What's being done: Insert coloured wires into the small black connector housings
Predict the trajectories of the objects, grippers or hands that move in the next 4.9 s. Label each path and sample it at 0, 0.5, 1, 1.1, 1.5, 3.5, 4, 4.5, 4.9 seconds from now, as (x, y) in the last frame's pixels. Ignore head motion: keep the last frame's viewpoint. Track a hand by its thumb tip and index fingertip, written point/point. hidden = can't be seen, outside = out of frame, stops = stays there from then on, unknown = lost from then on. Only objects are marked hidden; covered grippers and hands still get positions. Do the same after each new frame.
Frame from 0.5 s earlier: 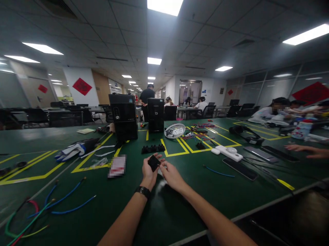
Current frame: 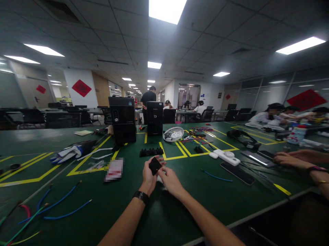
small black connector housing: (155, 166) (160, 165) (161, 165) (161, 165) (151, 165) (138, 164) (146, 166) (154, 168) (168, 168)
left hand: (153, 160)/(158, 156) (158, 159)/(162, 158) (160, 160)/(162, 158) (160, 160)/(162, 157) (151, 158)/(151, 155) (136, 158)/(123, 148) unknown
right hand: (159, 170)/(159, 175) (161, 172)/(159, 180) (162, 172)/(162, 179) (162, 173)/(162, 179) (155, 172)/(154, 179) (148, 172)/(144, 180) unknown

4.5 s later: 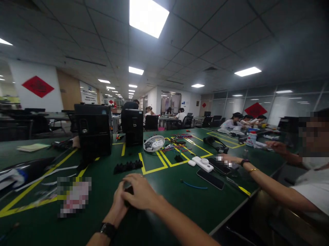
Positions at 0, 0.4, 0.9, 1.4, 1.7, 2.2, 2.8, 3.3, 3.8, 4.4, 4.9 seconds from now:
small black connector housing: (128, 188) (145, 185) (148, 160) stops
small black connector housing: (178, 159) (178, 159) (178, 159) (178, 159) (178, 159) (178, 159) (162, 166) (140, 177) (135, 187) (128, 185) (131, 185)
blue wire: (194, 187) (194, 187) (194, 187) (194, 187) (194, 187) (194, 187) (194, 187) (194, 187) (181, 186) (132, 193) (133, 193)
left hand: (128, 181)/(130, 178) (133, 175)/(135, 174) (146, 177)/(145, 173) (146, 176)/(146, 173) (145, 177)/(145, 173) (145, 177)/(146, 174) (145, 176)/(145, 174) (131, 175)/(136, 174) (130, 179)/(135, 176) (124, 180)/(126, 172) (130, 180)/(135, 175)
right hand: (121, 196)/(118, 183) (144, 192)/(142, 178) (147, 162)/(146, 159) (145, 162)/(144, 157) (145, 162)/(144, 157) (146, 162)/(144, 157) (166, 155)/(166, 151) (146, 174)/(145, 162) (182, 183)/(180, 185) (132, 189)/(133, 192) (132, 194)/(135, 196)

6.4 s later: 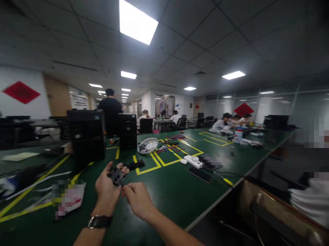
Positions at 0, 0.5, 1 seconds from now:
small black connector housing: (118, 177) (95, 185) (144, 175)
left hand: (112, 170)/(110, 163) (89, 169)/(93, 164) (132, 168)/(134, 170)
right hand: (128, 193)/(122, 202) (69, 206)/(69, 197) (143, 178)/(141, 169)

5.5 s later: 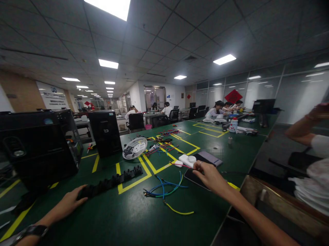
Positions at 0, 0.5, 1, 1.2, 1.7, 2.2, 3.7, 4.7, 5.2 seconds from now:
small black connector housing: (83, 193) (80, 205) (76, 224) (61, 226) (63, 221) (60, 222) (60, 239) (64, 233) (1, 235)
red wire: (182, 165) (168, 187) (156, 206) (149, 211) (127, 219) (125, 229) (123, 237) (147, 216) (131, 243)

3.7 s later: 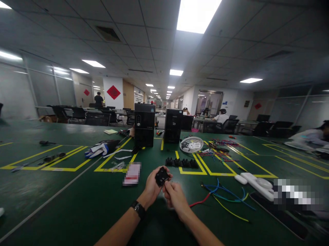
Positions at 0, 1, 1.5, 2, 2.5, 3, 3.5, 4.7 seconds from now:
small black connector housing: (162, 176) (161, 175) (145, 158) (138, 153) (152, 162) hidden hidden (153, 162)
small black connector housing: (169, 162) (169, 162) (169, 162) (169, 162) (169, 162) (173, 160) (178, 160) (166, 181)
red wire: (200, 202) (233, 210) (246, 233) (54, 218) stops
green wire: (227, 199) (227, 199) (227, 199) (227, 199) (227, 199) (222, 197) (228, 197) (180, 192)
left hand: (161, 166)/(165, 167) (163, 166)/(165, 167) (147, 154)/(150, 149) (140, 145)/(142, 143) (155, 154)/(155, 157) (172, 163)/(171, 157) (181, 167)/(175, 157) (166, 173)/(164, 171)
right hand: (165, 178)/(164, 189) (166, 181)/(165, 192) (172, 174)/(169, 174) unknown

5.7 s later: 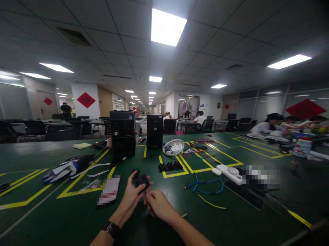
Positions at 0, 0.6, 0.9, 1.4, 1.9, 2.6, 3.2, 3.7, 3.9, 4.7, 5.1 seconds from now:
small black connector housing: (141, 182) (141, 183) (137, 182) (61, 191) (103, 180) (150, 170) (154, 169) (151, 170) (149, 170) (144, 172) (144, 172)
small black connector housing: (162, 167) (162, 167) (162, 167) (162, 167) (162, 167) (162, 167) (162, 167) (168, 169) (168, 169) (166, 186) (160, 182)
green wire: (184, 216) (146, 191) (143, 190) (128, 229) outside hidden hidden hidden hidden hidden hidden
blue wire: hidden hidden hidden hidden hidden hidden hidden (198, 182) (200, 182) (185, 182) (169, 189)
left hand: (146, 181)/(138, 172) (141, 173)/(143, 175) (136, 173)/(139, 174) (67, 173)/(76, 173) (107, 165)/(114, 165) (150, 160)/(149, 166) (152, 175)/(155, 169) (172, 170)/(170, 166) (171, 175)/(169, 168) (167, 179)/(167, 177) (159, 177)/(158, 174)
right hand: (147, 195)/(145, 204) (146, 190)/(146, 199) (143, 190)/(143, 199) (110, 184)/(110, 195) (105, 186)/(104, 182) (179, 177)/(176, 173) (167, 174)/(168, 165) (212, 190)/(209, 186) (203, 190)/(203, 190) (194, 184)/(193, 188) (175, 193)/(172, 195)

